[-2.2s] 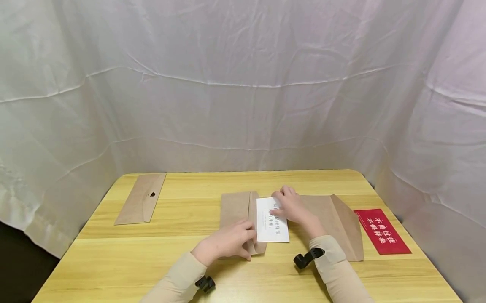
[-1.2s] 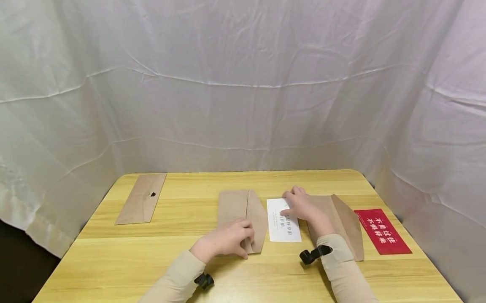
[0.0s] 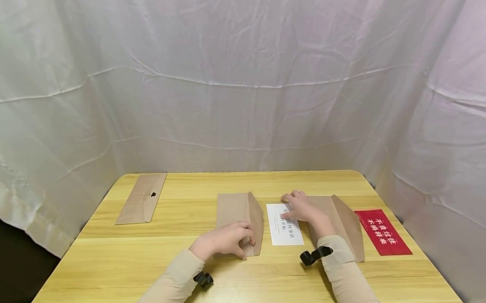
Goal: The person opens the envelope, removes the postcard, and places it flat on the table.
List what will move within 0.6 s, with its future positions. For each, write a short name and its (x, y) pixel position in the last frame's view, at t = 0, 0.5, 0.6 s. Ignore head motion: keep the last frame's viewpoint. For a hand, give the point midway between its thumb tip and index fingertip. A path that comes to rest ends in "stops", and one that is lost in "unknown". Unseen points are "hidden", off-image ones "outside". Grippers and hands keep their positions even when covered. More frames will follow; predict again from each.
left hand: (250, 253) (250, 246) (249, 242)

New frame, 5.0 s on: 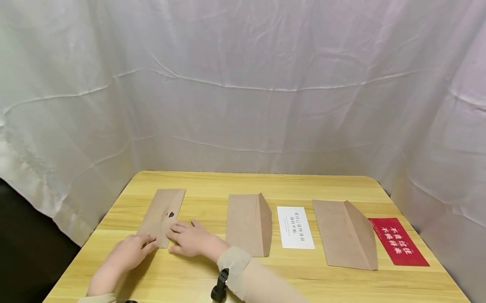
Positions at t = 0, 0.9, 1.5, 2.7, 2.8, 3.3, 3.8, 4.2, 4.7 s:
right hand: (168, 242) (171, 249) (166, 231) (164, 222) (164, 222) (169, 217) (179, 216) (185, 222) (186, 221)

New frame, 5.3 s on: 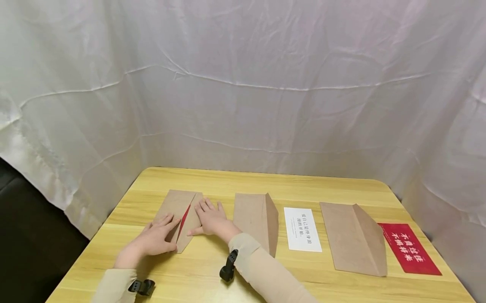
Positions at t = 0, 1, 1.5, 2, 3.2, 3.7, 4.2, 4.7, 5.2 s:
left hand: (180, 233) (184, 234) (182, 229) (178, 221) stops

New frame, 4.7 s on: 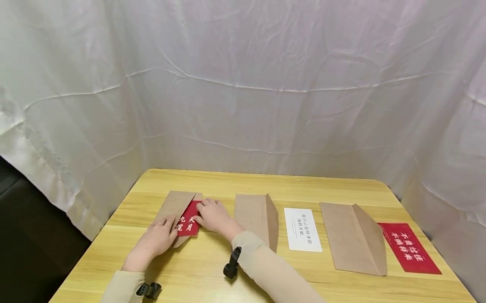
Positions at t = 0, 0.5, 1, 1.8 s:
right hand: (197, 213) (196, 203) stops

